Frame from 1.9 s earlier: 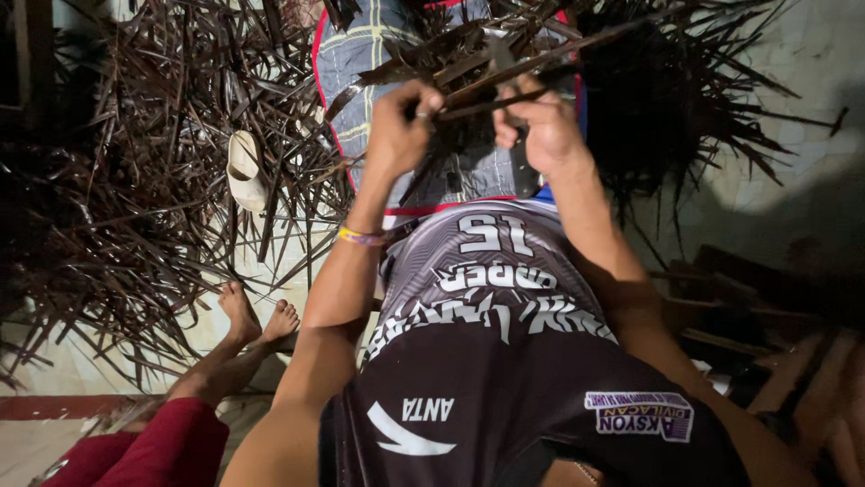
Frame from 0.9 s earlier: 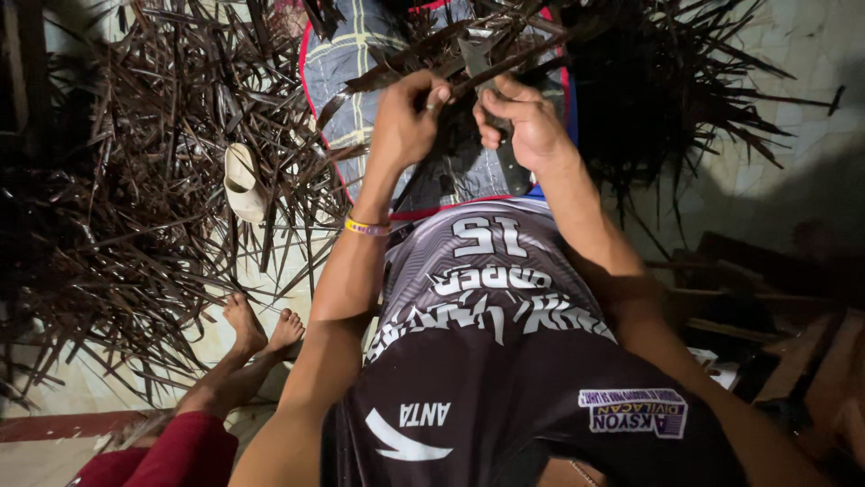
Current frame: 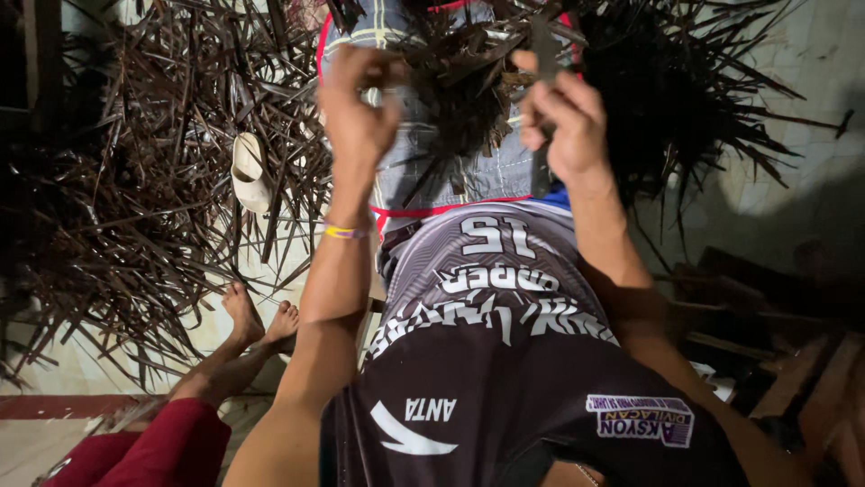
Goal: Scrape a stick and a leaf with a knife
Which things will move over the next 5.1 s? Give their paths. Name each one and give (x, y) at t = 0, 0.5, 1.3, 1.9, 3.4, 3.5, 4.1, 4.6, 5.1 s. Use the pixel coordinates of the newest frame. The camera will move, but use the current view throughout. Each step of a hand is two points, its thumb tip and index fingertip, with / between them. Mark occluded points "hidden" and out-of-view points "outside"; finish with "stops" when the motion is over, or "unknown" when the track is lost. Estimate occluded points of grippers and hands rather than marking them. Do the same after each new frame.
knife with black handle: (545, 88) (618, 92) (499, 147) (520, 140) (518, 141) (518, 141) (529, 131) (539, 124) (541, 120)
dark palm leaf with thin midrib stick: (446, 70) (475, 107) (490, 106) (483, 119) (493, 111) (492, 113) (483, 102) (490, 104) (496, 105)
left hand: (390, 77)/(400, 67) (415, 126)/(415, 139) (461, 125)/(455, 136) (470, 126)/(470, 141) (476, 118)/(479, 123) (471, 119)/(477, 123) (453, 121)/(457, 127) (449, 133)/(455, 135) (467, 124)/(470, 134)
right hand: (537, 87)/(520, 60) (636, 39)/(628, 33) (486, 144)/(467, 89) (508, 134)/(501, 108) (510, 124)/(509, 103) (510, 126)/(501, 105) (524, 108)/(503, 76) (533, 101)/(520, 70) (534, 102)/(520, 77)

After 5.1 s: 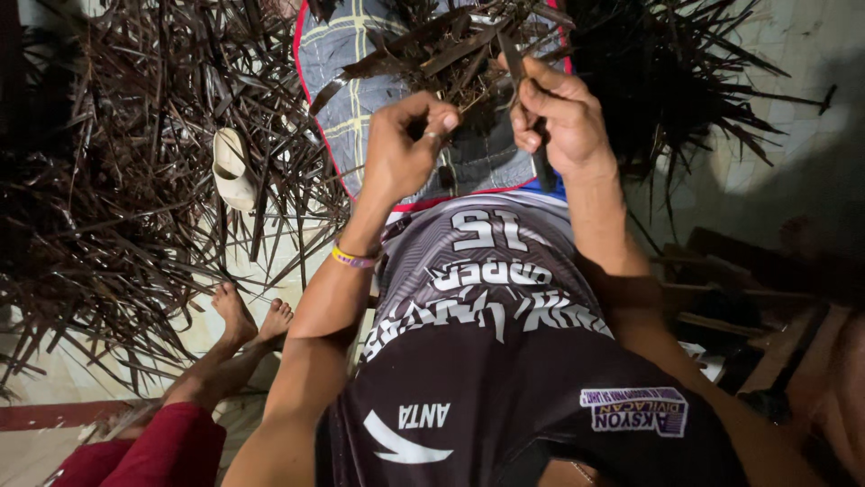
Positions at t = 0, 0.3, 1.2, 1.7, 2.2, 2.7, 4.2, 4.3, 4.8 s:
knife with black handle: (528, 108) (567, 81) (517, 80) (487, 133) (495, 132) (538, 98) (590, 69) (602, 59) (512, 113)
dark palm leaf with thin midrib stick: (481, 95) (475, 95) (437, 75) (465, 69) (472, 74) (479, 83) (451, 94) (444, 88) (445, 69)
left hand: (453, 115)/(455, 126) (422, 123)/(422, 131) (390, 87)/(390, 93) (442, 99)/(441, 113) (450, 106)/(454, 113) (438, 119)/(443, 131) (385, 132)/(382, 143) (379, 130)/(379, 139) (397, 113)/(402, 117)
right hand: (521, 89)/(505, 63) (567, 57)/(555, 21) (504, 81)/(507, 51) (470, 120)/(452, 73) (484, 115)/(467, 75) (533, 71)/(519, 31) (600, 32)/(592, 1) (617, 21)/outside (511, 72)/(493, 57)

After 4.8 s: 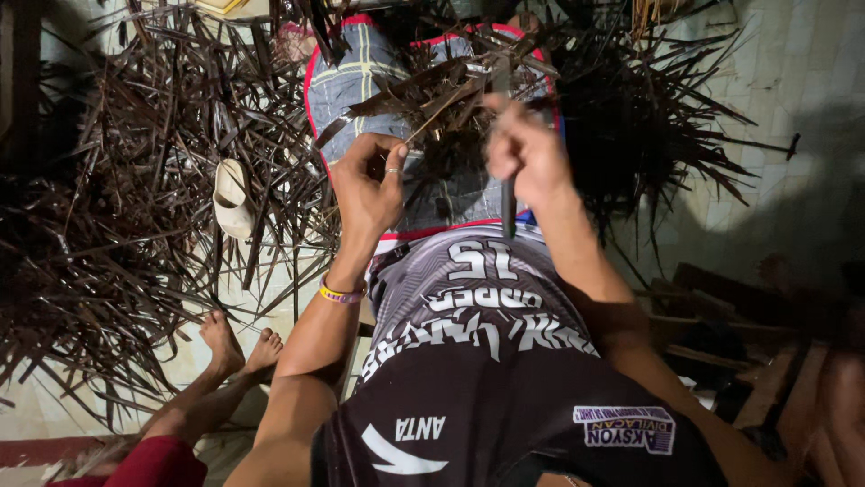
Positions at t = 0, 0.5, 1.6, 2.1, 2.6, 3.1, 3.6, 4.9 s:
knife with black handle: (506, 149) (497, 144) (474, 173) (554, 135) (497, 134) (511, 135) (502, 120) (524, 124)
dark palm leaf with thin midrib stick: (446, 108) (457, 134) (455, 121) (469, 131) (453, 133) (478, 102) (457, 70) (471, 123)
left hand: (401, 145)/(406, 149) (422, 156)/(424, 158) (430, 141)/(425, 156) (416, 160)/(423, 166) (435, 141)/(431, 136) (469, 111)/(473, 96) (446, 63)/(460, 72) (429, 162)/(432, 187)
right hand: (505, 112)/(489, 99) (495, 131)/(495, 102) (462, 160)/(443, 126) (559, 90)/(550, 72) (465, 133)/(464, 129) (487, 119)/(483, 108) (489, 104)/(476, 71) (519, 98)/(501, 75)

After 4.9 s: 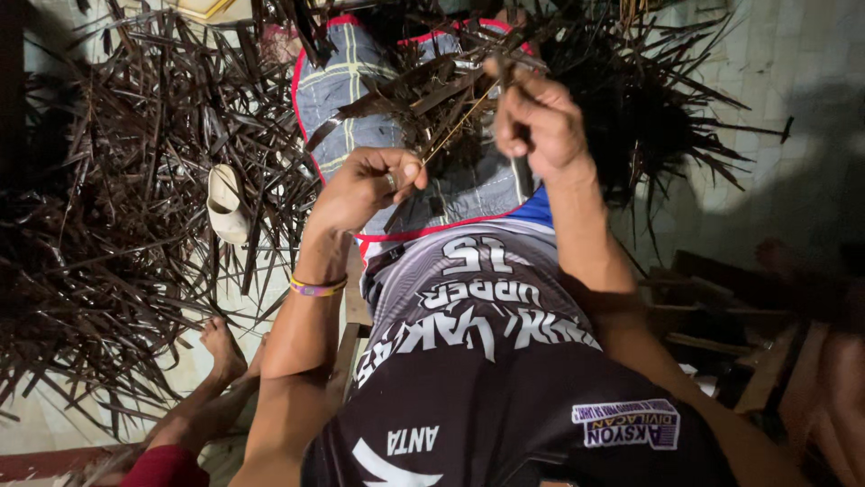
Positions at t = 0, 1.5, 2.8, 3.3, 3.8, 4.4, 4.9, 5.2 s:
knife with black handle: (515, 122) (532, 109) (513, 147) (520, 141) (479, 168) (514, 132) (485, 161) (495, 150)
dark palm leaf with thin midrib stick: (461, 123) (465, 116) (445, 126) (449, 122) (458, 117) (463, 133) (474, 109) (467, 121)
left hand: (421, 164)/(425, 189) (414, 156)/(412, 159) (396, 160)/(409, 167) (405, 165)/(408, 174) (427, 155)/(427, 160) (425, 170)/(430, 178) (449, 130)/(451, 151) (445, 148)/(451, 156)
right hand: (509, 96)/(490, 73) (526, 93)/(528, 58) (494, 109)/(478, 94) (513, 96)/(496, 75) (464, 157)/(454, 135) (510, 113)/(494, 84) (470, 148)/(458, 120) (486, 136)/(484, 120)

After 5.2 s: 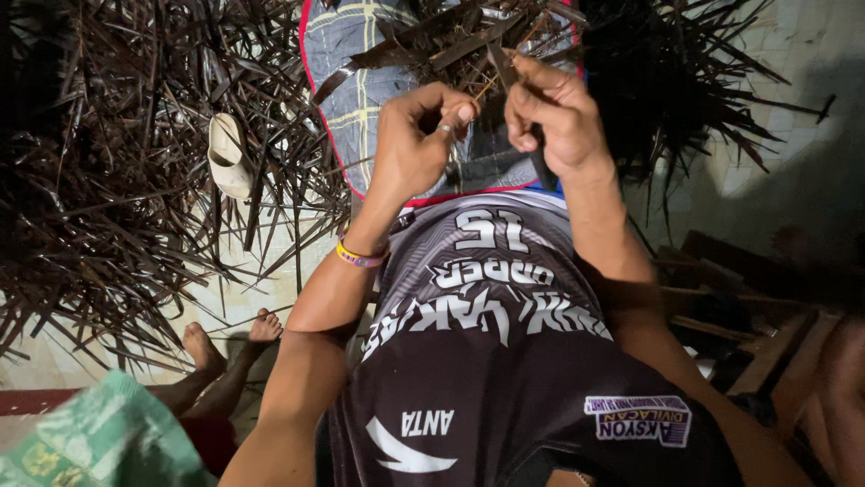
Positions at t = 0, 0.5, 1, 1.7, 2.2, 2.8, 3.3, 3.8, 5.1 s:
knife with black handle: (522, 115) (544, 113) (541, 108) (513, 134) (575, 90) (538, 128) (529, 136) (559, 118) (580, 108)
dark palm leaf with thin midrib stick: (495, 78) (490, 89) (497, 94) (493, 98) (496, 111) (508, 98) (501, 92) (510, 95) (497, 113)
left hand: (468, 109)/(473, 118) (457, 123)/(460, 131) (467, 124)/(463, 138) (470, 117)/(477, 134) (452, 144)/(455, 165) (492, 111)/(495, 129) (471, 121)/(477, 133) (466, 131)/(475, 140) (443, 150)/(451, 160)
right hand: (513, 98)/(514, 80) (534, 83)/(514, 47) (536, 89)/(526, 63) (501, 124)/(484, 96) (575, 63)/(556, 36) (527, 110)/(508, 85) (513, 121)/(501, 96) (554, 82)/(553, 91) (582, 50)/(575, 28)

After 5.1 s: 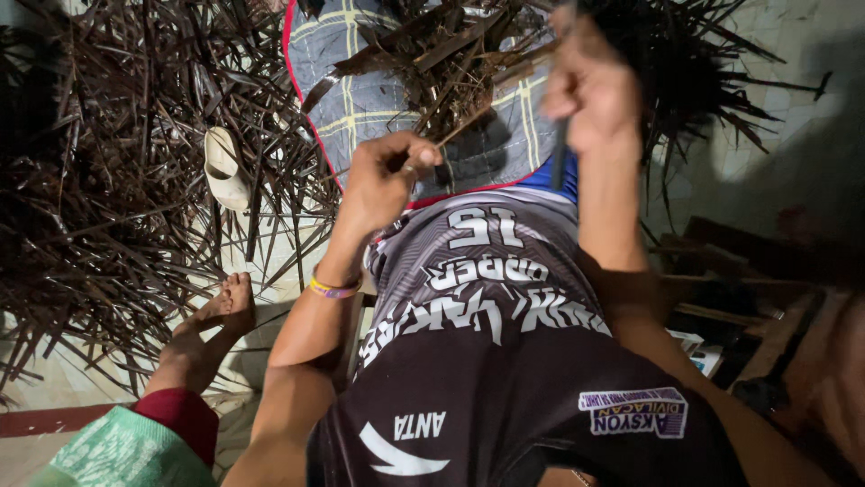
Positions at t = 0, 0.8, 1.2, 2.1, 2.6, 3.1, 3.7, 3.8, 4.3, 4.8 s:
knife with black handle: (564, 101) (536, 107) (481, 138) (553, 103) (536, 127) (550, 78) (645, 88) (678, 65) (670, 40) (597, 108)
dark palm leaf with thin midrib stick: (480, 112) (481, 97) (485, 78) (492, 104) (484, 100) (464, 127) (612, 23) outside outside hidden
left hand: (430, 153)/(438, 162) (444, 140)/(446, 148) (444, 132)/(448, 133) (441, 155)/(448, 171) (446, 144)/(451, 162) (396, 158)/(411, 146) (409, 110)/(411, 101) (417, 101)/(419, 97) (391, 81)/(374, 65) outside
right hand: (562, 44)/(553, 22) (531, 71)/(506, 52) (470, 134)/(462, 106) (548, 65)/(529, 44) (523, 79)/(503, 74) (513, 101)/(513, 87) (626, 52)/(623, 48) (655, 37)/(659, 33) outside (555, 94)/(550, 89)

